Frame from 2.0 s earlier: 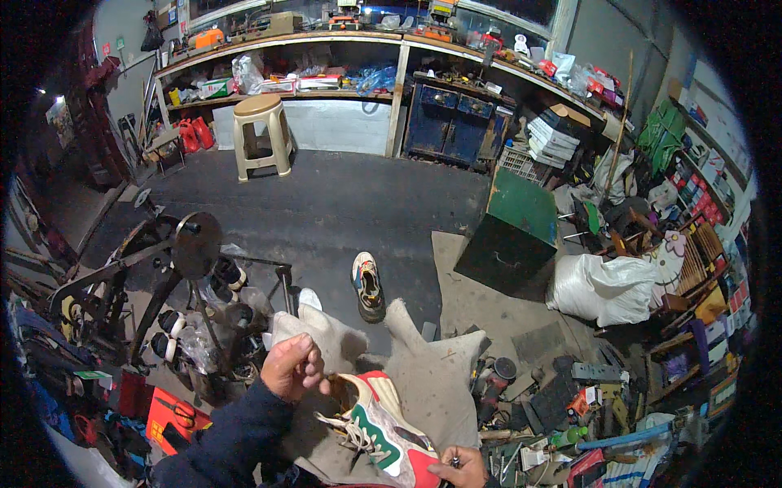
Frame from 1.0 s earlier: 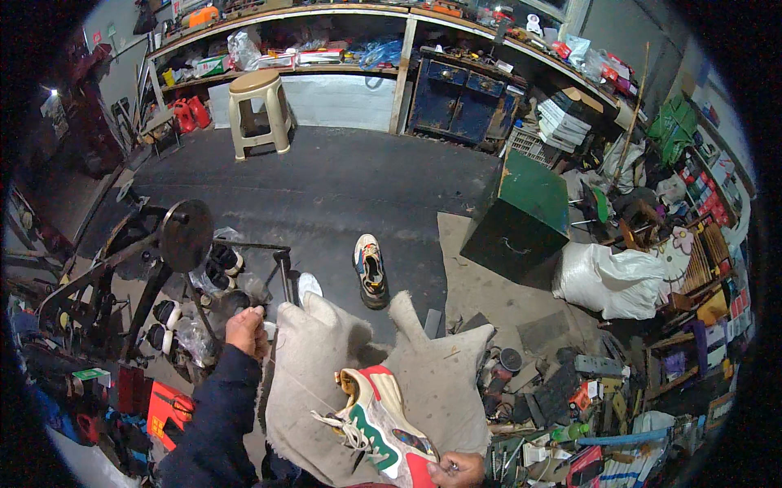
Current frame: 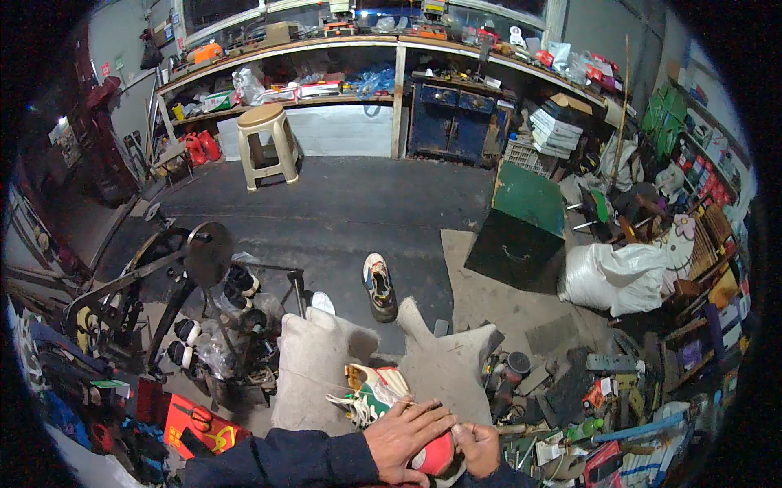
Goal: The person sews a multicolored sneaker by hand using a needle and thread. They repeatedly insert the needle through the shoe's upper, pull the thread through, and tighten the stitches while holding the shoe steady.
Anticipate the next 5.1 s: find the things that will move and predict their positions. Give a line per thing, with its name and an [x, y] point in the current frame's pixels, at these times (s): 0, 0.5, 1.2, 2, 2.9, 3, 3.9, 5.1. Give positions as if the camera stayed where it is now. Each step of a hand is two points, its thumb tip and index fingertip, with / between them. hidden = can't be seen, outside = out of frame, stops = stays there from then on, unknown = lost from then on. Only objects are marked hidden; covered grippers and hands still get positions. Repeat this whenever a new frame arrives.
white, green and red sneaker: [391, 412] [397, 414] [397, 416] [388, 405] [380, 407] [380, 404] [409, 425] [409, 425]
metal stitching awl needle: [484, 440] [507, 423] [452, 466] [445, 458] [430, 463] [427, 463] [491, 456] [486, 457]
tan sewing thread: [327, 391] [335, 398] [335, 398] [335, 398] [335, 398] [335, 398] [335, 398] [355, 396]
left hand: [432, 479]/[457, 416] [418, 475]/[450, 418] [414, 472]/[446, 416] [405, 473]/[450, 426] [406, 474]/[447, 428] [405, 473]/[447, 427] [231, 319]/[221, 297] [343, 389]/[343, 399]
right hand: [455, 427]/[449, 440] [506, 424]/[509, 417] [457, 477]/[447, 456] [462, 464]/[444, 459] [443, 467]/[433, 468] [437, 466]/[430, 467] [501, 460]/[488, 455] [493, 457]/[483, 454]

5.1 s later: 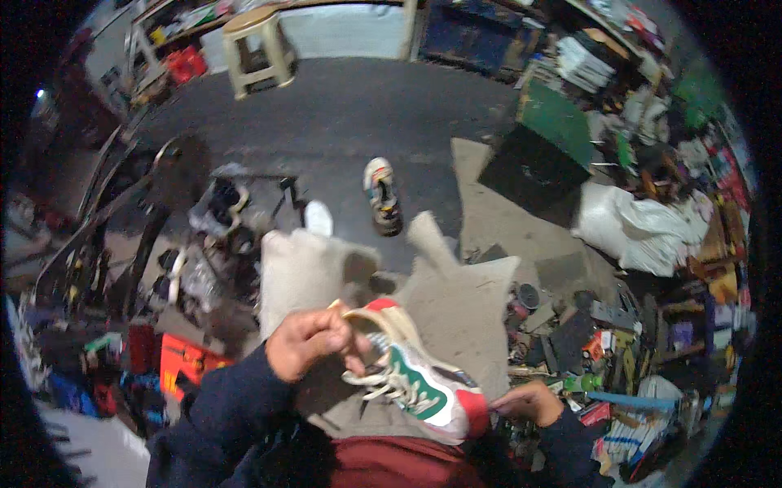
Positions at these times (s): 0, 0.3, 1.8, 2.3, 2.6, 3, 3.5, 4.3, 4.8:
white, green and red sneaker: [415, 376] [415, 376] [415, 376] [405, 369] [409, 372] [402, 365] [393, 360] stops
metal stitching awl needle: [494, 410] [480, 413] [471, 412] [467, 413] [476, 417] [477, 418] hidden hidden hidden
left hand: [341, 335]/[340, 346] [354, 332]/[356, 342] [343, 328]/[349, 334] [386, 345]/[387, 349] [400, 348]/[401, 350] [401, 356]/[402, 357] [395, 371]/[397, 372] [386, 385]/[390, 385] [384, 378]/[389, 377]
right hand: [500, 411]/[491, 405] [487, 414]/[475, 410] [477, 415]/[462, 410] [472, 416]/[459, 410] [477, 420]/[466, 413] [480, 423]/[470, 413] [483, 408]/[466, 400] [474, 404]/[466, 394] [458, 402]/[458, 398]

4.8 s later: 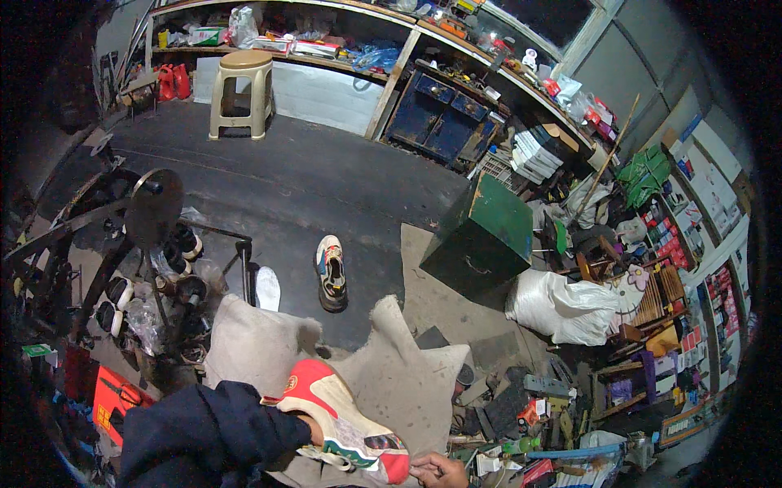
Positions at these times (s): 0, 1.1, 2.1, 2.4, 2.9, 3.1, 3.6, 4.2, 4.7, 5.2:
white, green and red sneaker: [342, 427] [352, 423] [369, 433] [375, 424] [374, 424] [374, 423] [365, 421] [372, 422] [386, 420] [422, 420]
metal stitching awl needle: hidden [450, 452] [450, 454] [458, 433] [458, 430] [459, 433] [462, 432] [459, 438] [455, 435] [481, 434]
tan sewing thread: hidden [427, 450] [454, 439] [465, 412] [466, 413] [469, 413] [282, 406] [286, 390] [258, 385] [452, 434]
left hand: [334, 445]/[336, 444] [355, 429]/[358, 428] [324, 423]/[338, 418] [336, 427]/[347, 418] [316, 438]/[337, 431] [322, 429]/[334, 418] [266, 396]/[264, 392] [257, 371]/[266, 393] [127, 268]/[130, 283] [426, 473]/[434, 425]
right hand: [407, 466]/[407, 463] [443, 460]/[456, 452] [416, 456]/[441, 456] [428, 431]/[450, 434] [439, 426]/[453, 429] [441, 429]/[454, 432] [446, 428]/[460, 429] [434, 445]/[458, 435] [419, 444]/[443, 434] [484, 440]/[464, 454]

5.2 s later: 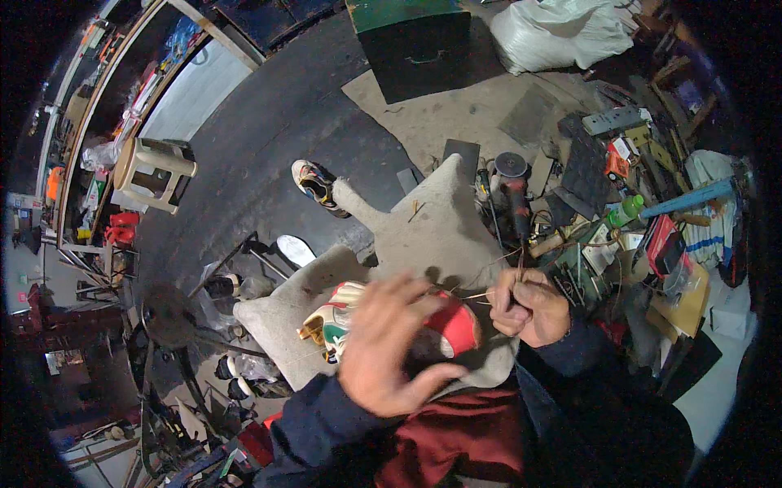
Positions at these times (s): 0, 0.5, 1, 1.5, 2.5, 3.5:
white, green and red sneaker: [391, 322] [396, 315] [374, 315] [376, 319] [397, 325] [398, 323]
metal stitching awl needle: [518, 273] [527, 281] [518, 280] [542, 313] [469, 297] [469, 294]
tan sewing thread: [475, 295] [484, 301] [499, 293] [489, 286] [441, 281] [437, 278]
left hand: [460, 369]/[434, 305] [484, 349]/[462, 300] [471, 309]/[472, 298] [449, 302]/[458, 296] [440, 287]/[434, 290] [434, 283]/[427, 289]
right hand: [523, 284]/[512, 311] [519, 289]/[509, 303] [530, 293]/[511, 254] [520, 279]/[505, 278] [484, 304]/[484, 297] [484, 301]/[483, 295]

